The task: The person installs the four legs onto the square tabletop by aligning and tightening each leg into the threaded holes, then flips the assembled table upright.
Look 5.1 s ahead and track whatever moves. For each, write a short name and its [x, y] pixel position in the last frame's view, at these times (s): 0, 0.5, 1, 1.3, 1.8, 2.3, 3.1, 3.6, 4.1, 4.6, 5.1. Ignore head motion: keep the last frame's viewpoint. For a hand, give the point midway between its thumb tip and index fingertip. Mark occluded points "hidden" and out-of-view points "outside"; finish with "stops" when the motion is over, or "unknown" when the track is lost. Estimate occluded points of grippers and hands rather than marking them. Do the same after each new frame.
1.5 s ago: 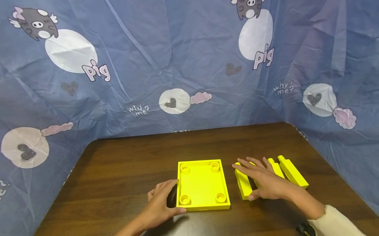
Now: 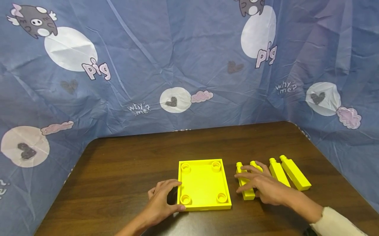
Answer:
yellow square table leg: [245, 182] [245, 182] [245, 183] [245, 183] [245, 179] [243, 173] [232, 163] [226, 157] [219, 156] [211, 154] [205, 153]
right hand: [242, 187] [242, 189] [241, 188] [239, 186] [236, 181] [236, 171] [228, 158] [223, 149] [218, 146] [209, 145] [203, 144]

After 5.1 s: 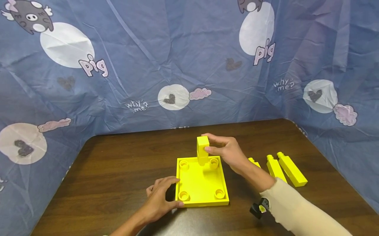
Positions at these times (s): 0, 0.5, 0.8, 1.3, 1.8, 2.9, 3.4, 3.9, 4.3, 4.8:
yellow square table leg: [203, 150] [197, 149] [192, 149] [187, 148] [184, 149] [181, 151] [183, 152] [184, 155] stops
right hand: [201, 141] [196, 139] [192, 138] [187, 138] [184, 139] [180, 142] [182, 143] [183, 146] [182, 147] [177, 146]

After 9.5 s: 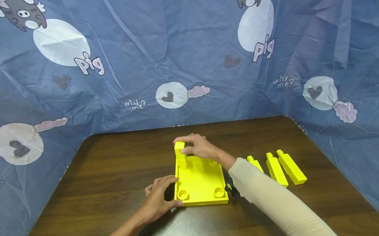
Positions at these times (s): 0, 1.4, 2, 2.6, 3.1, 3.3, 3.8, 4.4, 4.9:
right hand: [176, 145] [204, 150] [217, 158] [231, 165] [245, 169] [250, 167] [257, 175] [256, 178] [251, 173]

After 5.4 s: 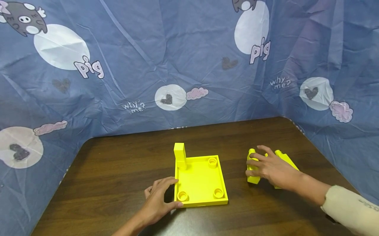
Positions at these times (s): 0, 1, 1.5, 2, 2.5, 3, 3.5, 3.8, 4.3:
yellow square table leg: [253, 168] [242, 158] [236, 156] [227, 151] [216, 150] [214, 152] [213, 152] stops
right hand: [250, 168] [236, 158] [229, 154] [222, 149] [216, 144] [214, 146] [212, 146] [212, 146] [205, 142]

